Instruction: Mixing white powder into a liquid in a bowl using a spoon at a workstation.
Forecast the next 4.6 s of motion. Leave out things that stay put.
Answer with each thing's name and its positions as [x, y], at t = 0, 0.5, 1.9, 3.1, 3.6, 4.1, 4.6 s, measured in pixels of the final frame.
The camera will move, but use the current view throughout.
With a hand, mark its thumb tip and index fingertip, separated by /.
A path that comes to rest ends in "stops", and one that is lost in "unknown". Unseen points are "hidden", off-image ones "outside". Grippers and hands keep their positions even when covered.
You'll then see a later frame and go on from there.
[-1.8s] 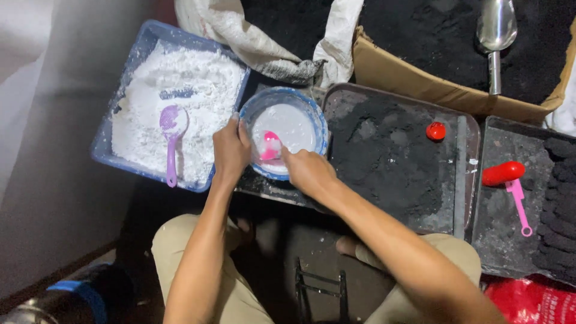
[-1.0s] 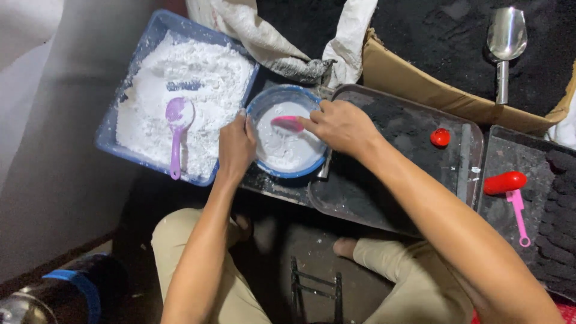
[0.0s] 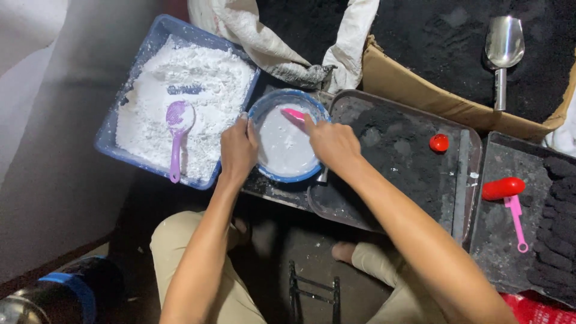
pink plastic mixing spoon: [299, 117] [280, 150] [281, 162] [280, 146] [295, 124] [283, 133] [282, 155]
right hand: [316, 136]/[308, 122] [309, 161]/[289, 147] [319, 164]/[292, 157] [290, 152]/[288, 150] [310, 127]/[310, 129] [297, 134]/[295, 132] [304, 153]/[293, 146]

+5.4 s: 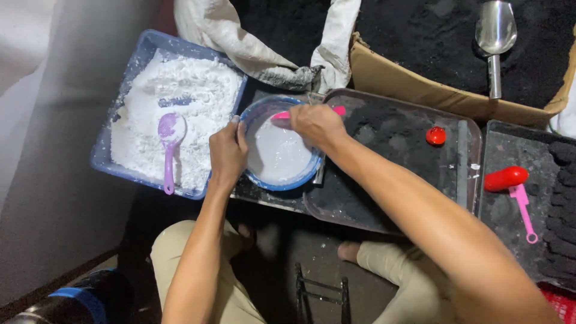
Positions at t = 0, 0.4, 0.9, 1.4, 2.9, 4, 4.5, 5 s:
pink plastic mixing spoon: [288, 116] [303, 150] [292, 165] [281, 170] [297, 140] [300, 122] [295, 140] [288, 139]
left hand: [240, 125]/[244, 134] [237, 124]/[240, 125] [234, 129]/[240, 136] [235, 135]/[236, 131] [236, 127]/[236, 129] [236, 134]/[233, 130] [236, 129]/[231, 124] [243, 121]/[235, 123]
right hand: [301, 117]/[300, 115] [316, 157]/[320, 163] [303, 175]/[306, 175] [288, 177]/[294, 173] [311, 159]/[309, 142] [317, 137]/[315, 125] [313, 148]/[308, 143] [314, 153]/[301, 144]

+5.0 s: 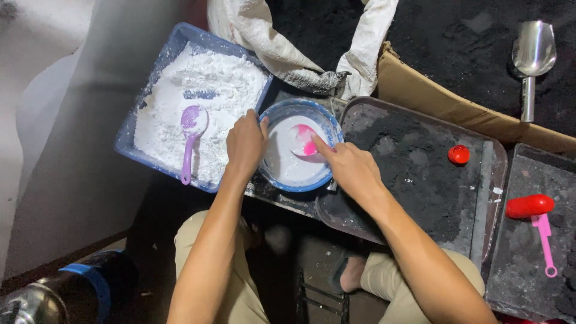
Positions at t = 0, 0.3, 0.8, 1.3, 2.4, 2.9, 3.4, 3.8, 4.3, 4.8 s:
pink plastic mixing spoon: [309, 141] [304, 141] [305, 171] [310, 154] [311, 160] [311, 146] [310, 169] [281, 154] [297, 158] [309, 143]
right hand: [334, 158]/[321, 147] [320, 154]/[313, 153] [313, 182]/[311, 179] [330, 164]/[322, 163] [325, 167]/[328, 168] [318, 153]/[318, 159] [320, 177]/[322, 179] [288, 161]/[289, 167] [311, 162]/[312, 168] [330, 144]/[334, 151]

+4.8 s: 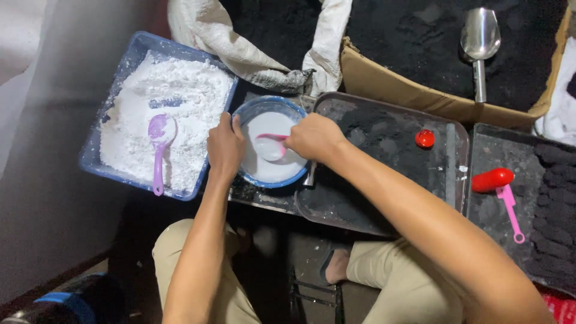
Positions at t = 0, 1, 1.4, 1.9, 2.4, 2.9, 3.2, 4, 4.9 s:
pink plastic mixing spoon: [279, 141] [262, 167] [276, 138] [283, 144] [254, 171] [275, 152] [279, 136] [285, 150] [266, 144]
left hand: [236, 119]/[234, 128] [237, 117]/[235, 126] [236, 120]/[229, 132] [251, 105]/[245, 105] [253, 104]/[250, 102] [253, 103]/[249, 103] [251, 103]/[249, 103] [251, 106]/[250, 106] [251, 101]/[249, 101]
right hand: [299, 140]/[304, 147] [270, 176]/[272, 174] [288, 139]/[290, 144] [292, 150]/[293, 155] [263, 179]/[265, 179] [288, 160]/[285, 165] [285, 142]/[282, 144] [297, 163]/[297, 172] [278, 150]/[276, 155]

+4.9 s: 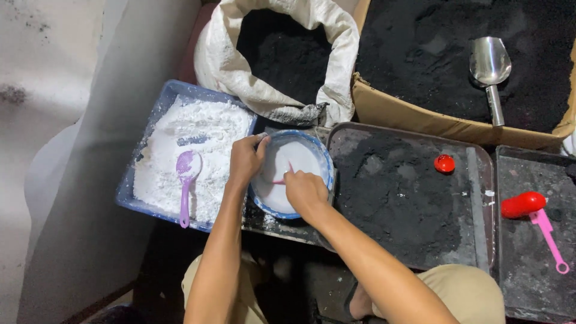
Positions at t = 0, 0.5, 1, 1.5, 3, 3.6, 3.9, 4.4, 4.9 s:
pink plastic mixing spoon: [285, 177] [308, 178] [280, 179] [283, 184] [290, 199] [294, 168] [302, 170] [289, 159] [293, 159]
left hand: [270, 138]/[269, 138] [271, 138]/[268, 138] [268, 140]/[268, 140] [267, 140]/[265, 139] [264, 144]/[263, 146] [260, 142]/[261, 148] [260, 141]/[262, 155] [268, 143]/[265, 148] [274, 142]/[270, 140]
right hand: [296, 182]/[294, 187] [326, 180]/[325, 190] [282, 186]/[282, 188] [298, 186]/[300, 192] [298, 207]/[298, 207] [317, 182]/[307, 174] [324, 185]/[313, 174] [307, 175]/[301, 163] [318, 164]/[304, 156]

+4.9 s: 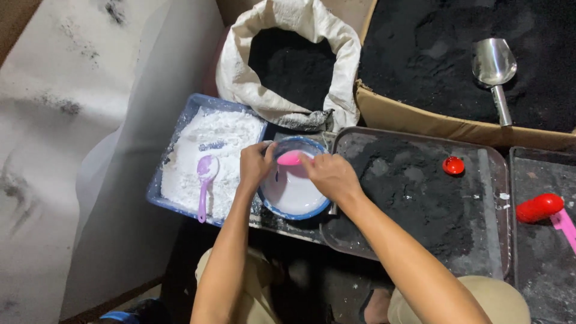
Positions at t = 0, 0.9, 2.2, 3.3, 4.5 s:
pink plastic mixing spoon: [293, 159] [298, 180] [310, 173] [293, 164] [276, 181]
right hand: [316, 163]/[303, 156] [311, 192]/[300, 182] [317, 180]/[316, 183] [305, 168]/[306, 170] [280, 186]/[284, 188]

